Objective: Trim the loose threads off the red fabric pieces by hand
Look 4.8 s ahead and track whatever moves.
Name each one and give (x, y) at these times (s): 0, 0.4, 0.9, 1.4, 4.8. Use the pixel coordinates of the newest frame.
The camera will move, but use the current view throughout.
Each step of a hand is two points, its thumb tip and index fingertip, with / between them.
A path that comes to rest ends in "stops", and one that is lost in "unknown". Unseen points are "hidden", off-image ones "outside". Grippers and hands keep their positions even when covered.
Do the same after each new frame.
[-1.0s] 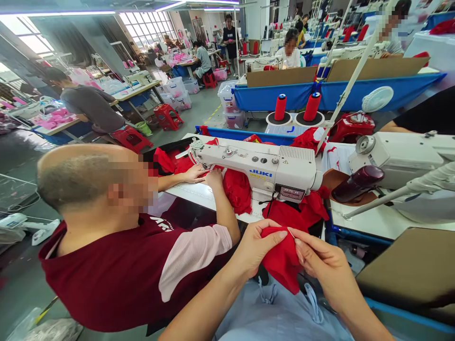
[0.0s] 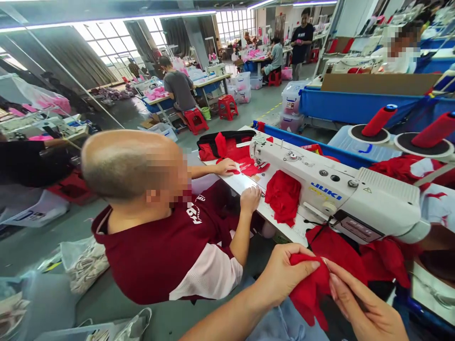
red sheer fabric piece: (311, 287) (297, 279) (293, 277) (294, 271) (311, 286)
left hand: (325, 260)/(318, 264) (310, 252)/(306, 254) (306, 252)/(302, 255) (307, 250)/(303, 255) (270, 275)/(262, 282)
right hand: (329, 278)/(320, 260) (322, 277)/(305, 249) (316, 271)/(299, 248) (311, 268)/(301, 250) (376, 300)/(360, 324)

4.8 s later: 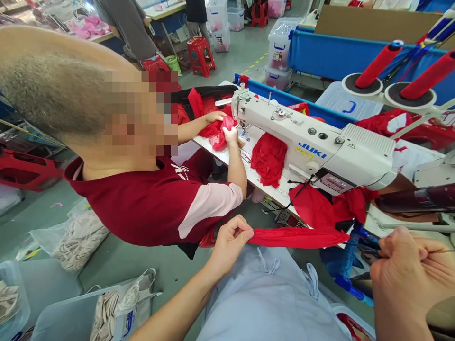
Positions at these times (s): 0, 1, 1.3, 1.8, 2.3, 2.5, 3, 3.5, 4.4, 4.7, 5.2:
red sheer fabric piece: (295, 238) (256, 239) (270, 245) (283, 234) (287, 244) (289, 242) (283, 237) (287, 241) (286, 242) (287, 239) (290, 242)
small blue-handled thread snips: (370, 244) hidden hidden hidden (321, 249) (320, 250) hidden hidden hidden hidden hidden
left hand: (258, 234)/(250, 240) (248, 228)/(254, 235) (260, 224)/(260, 229) (268, 215)/(274, 218) (275, 231)/(278, 224) (287, 235)/(286, 232) (284, 218)/(283, 227) (283, 216)/(275, 217) (304, 230)/(298, 229) (302, 228)/(299, 231) (306, 228)/(299, 233)

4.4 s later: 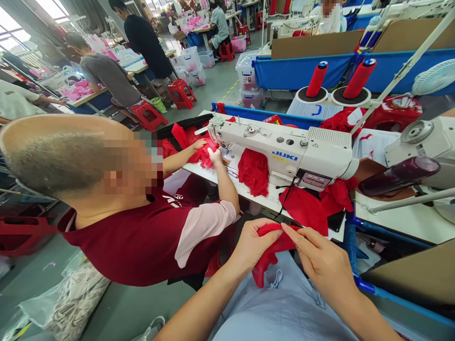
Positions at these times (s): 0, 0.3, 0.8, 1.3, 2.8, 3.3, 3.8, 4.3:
red sheer fabric piece: (274, 246) (274, 244) (274, 246) (276, 243) (277, 238) (277, 237) (278, 241) (284, 253)
left hand: (286, 231)/(283, 231) (283, 230)/(284, 233) (286, 229)/(283, 235) (284, 226)/(285, 232) (281, 228)/(288, 239) (280, 226)/(289, 237) (282, 227)/(287, 244) (293, 240)/(291, 240)
right hand: (302, 239)/(280, 225) (303, 240)/(280, 225) (295, 236)/(278, 225) (301, 236)/(282, 223) (299, 237)/(279, 223) (299, 237)/(278, 223) (290, 232)/(282, 227) (295, 226)/(293, 233)

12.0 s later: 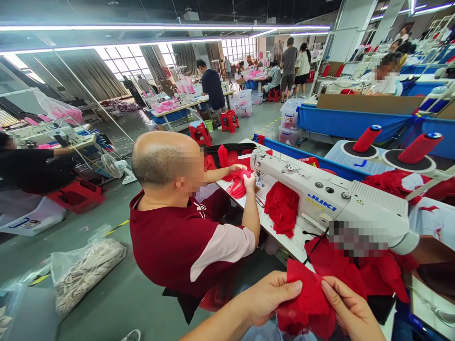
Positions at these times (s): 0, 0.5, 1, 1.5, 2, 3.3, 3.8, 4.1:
red sheer fabric piece: (306, 302) (306, 305) (313, 288) (312, 288) (291, 277) hidden hidden hidden
red sheer fabric piece with stitched edge: hidden hidden hidden hidden (228, 189) (223, 198) (229, 203) (231, 204)
small blue-handled thread snips: hidden hidden hidden hidden hidden (243, 205) (249, 211) (251, 213)
left hand: (300, 285)/(311, 303) (310, 313)/(310, 326) (306, 273)/(301, 283) (313, 286)/(313, 290) (295, 265)/(293, 277) (224, 206)/(238, 207) (231, 210)/(237, 210) (236, 208)/(238, 210)
right hand: (322, 284)/(311, 287) (321, 286)/(312, 288) (335, 279)/(329, 282) (333, 269)/(328, 273) (307, 267)/(305, 261) (238, 185)/(244, 191) (242, 191)/(247, 196) (242, 192)/(249, 197)

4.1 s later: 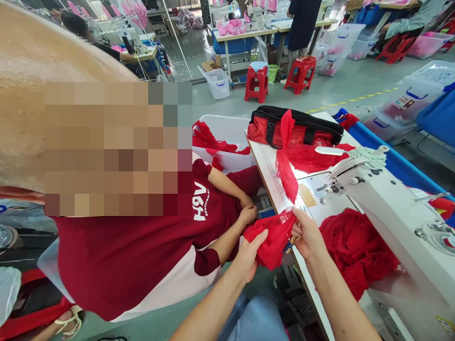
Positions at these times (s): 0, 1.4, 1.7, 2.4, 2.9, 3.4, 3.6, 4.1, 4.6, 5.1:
red sheer fabric piece with stitched edge: (272, 238) (262, 240) (261, 239) (271, 239) (261, 245) (271, 243) (274, 244) (273, 235) (273, 235) (273, 228)
small blue-handled thread snips: (289, 246) (286, 265) (283, 270) (283, 258) (292, 262) (303, 267) (301, 266) hidden hidden hidden
left hand: (269, 229)/(270, 224) (257, 224)/(255, 226) (257, 219)/(260, 224) (275, 242)/(272, 228) (281, 242)/(270, 240) (270, 225)/(269, 221) (270, 222)/(274, 227) (272, 213)/(269, 217) (270, 207)/(267, 210) (280, 215)/(277, 216)
right hand: (291, 206)/(294, 214) (282, 226)/(281, 229) (275, 230)/(272, 230) (293, 218)/(297, 230) (275, 243)/(279, 244) (293, 238)/(295, 241) (293, 236)/(293, 238) (285, 234)/(288, 243) (280, 244)/(287, 262) (278, 240)/(287, 252)

